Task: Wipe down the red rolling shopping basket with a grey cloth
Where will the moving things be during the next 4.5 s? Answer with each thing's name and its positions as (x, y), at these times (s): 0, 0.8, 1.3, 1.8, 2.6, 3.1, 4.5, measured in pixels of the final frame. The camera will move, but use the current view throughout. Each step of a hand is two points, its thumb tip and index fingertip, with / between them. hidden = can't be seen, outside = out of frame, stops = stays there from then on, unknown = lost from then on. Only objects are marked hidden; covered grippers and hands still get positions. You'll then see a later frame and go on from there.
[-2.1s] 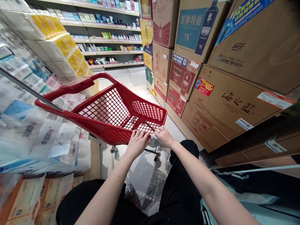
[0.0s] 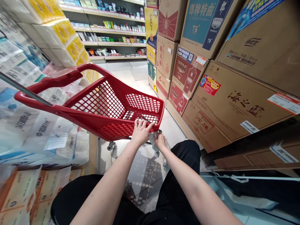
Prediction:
grey cloth: (154, 141) (156, 143) (154, 144) (153, 143) (152, 128) (150, 132) (142, 126)
left hand: (147, 133)/(155, 123) (147, 134)/(154, 124) (147, 135)/(154, 125) (147, 136)/(153, 125) (143, 136)/(149, 123) (125, 129)/(131, 121) (136, 127)/(141, 121)
right hand: (156, 137)/(154, 135) (158, 134)/(158, 133) (158, 135)/(158, 134) (153, 137)/(153, 137) (153, 129)/(153, 128) (154, 129)/(154, 128) (147, 123)/(146, 123)

